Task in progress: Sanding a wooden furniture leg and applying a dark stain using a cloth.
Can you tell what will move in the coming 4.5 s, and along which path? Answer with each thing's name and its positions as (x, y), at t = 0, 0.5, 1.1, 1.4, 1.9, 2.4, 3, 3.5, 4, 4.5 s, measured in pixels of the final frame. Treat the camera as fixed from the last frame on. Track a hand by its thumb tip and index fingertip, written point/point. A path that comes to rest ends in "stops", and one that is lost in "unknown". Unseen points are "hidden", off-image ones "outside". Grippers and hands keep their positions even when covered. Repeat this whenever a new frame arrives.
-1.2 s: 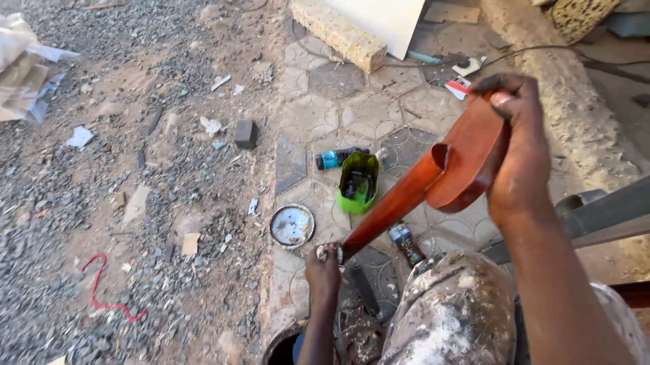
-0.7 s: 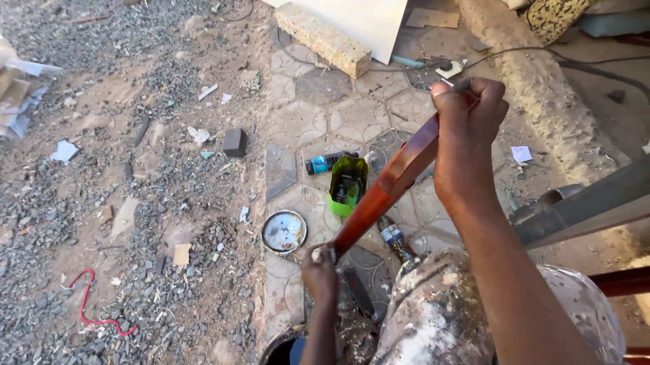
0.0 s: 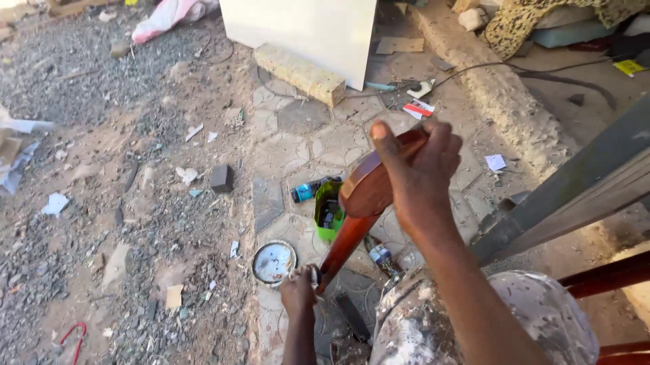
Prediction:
reddish-brown wooden furniture leg with rounded top: (366, 198) (339, 204) (313, 234) (320, 233) (325, 224) (329, 215) (335, 215) (346, 203) (330, 206) (330, 214)
small stained white cloth: (306, 276) (307, 273) (299, 260) (286, 247) (303, 266) (322, 247) (302, 257) (312, 248) (306, 259) (319, 273)
left hand: (308, 267)/(305, 274) (312, 255)/(313, 243) (322, 253)/(307, 247) (281, 259)/(288, 235) (320, 251)/(309, 254) (322, 256)/(327, 237) (309, 247)/(303, 233) (315, 239)/(314, 235) (318, 244)/(312, 239) (330, 258)/(319, 246)
right hand: (381, 139)/(411, 131) (357, 175)/(358, 160) (324, 213)/(331, 193) (331, 203)/(331, 169) (340, 199)/(343, 178) (345, 195)/(347, 173) (352, 194)/(354, 173) (368, 185)/(368, 164) (348, 192)/(353, 164) (343, 200)/(333, 131)

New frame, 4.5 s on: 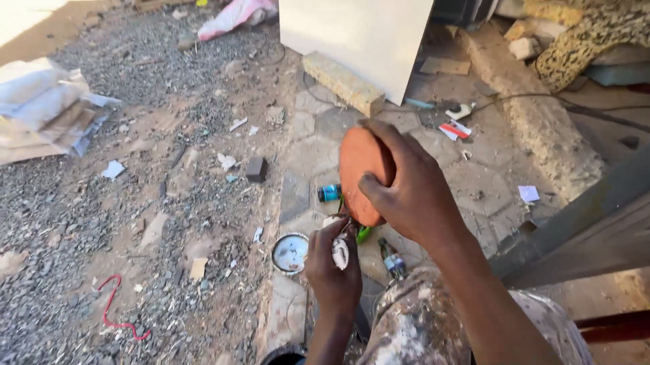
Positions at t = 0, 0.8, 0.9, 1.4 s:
reddish-brown wooden furniture leg with rounded top: (357, 189) (310, 187) (308, 189) (287, 220)
small stained white cloth: (338, 245) (276, 364) (287, 360) outside
left hand: (350, 234)/(342, 221) (286, 359)/(282, 352) outside/(289, 353) (298, 364)/outside
right hand: (370, 178)/(371, 116) (317, 156)/(303, 106) (306, 152)/(299, 110) (262, 187)/(280, 148)

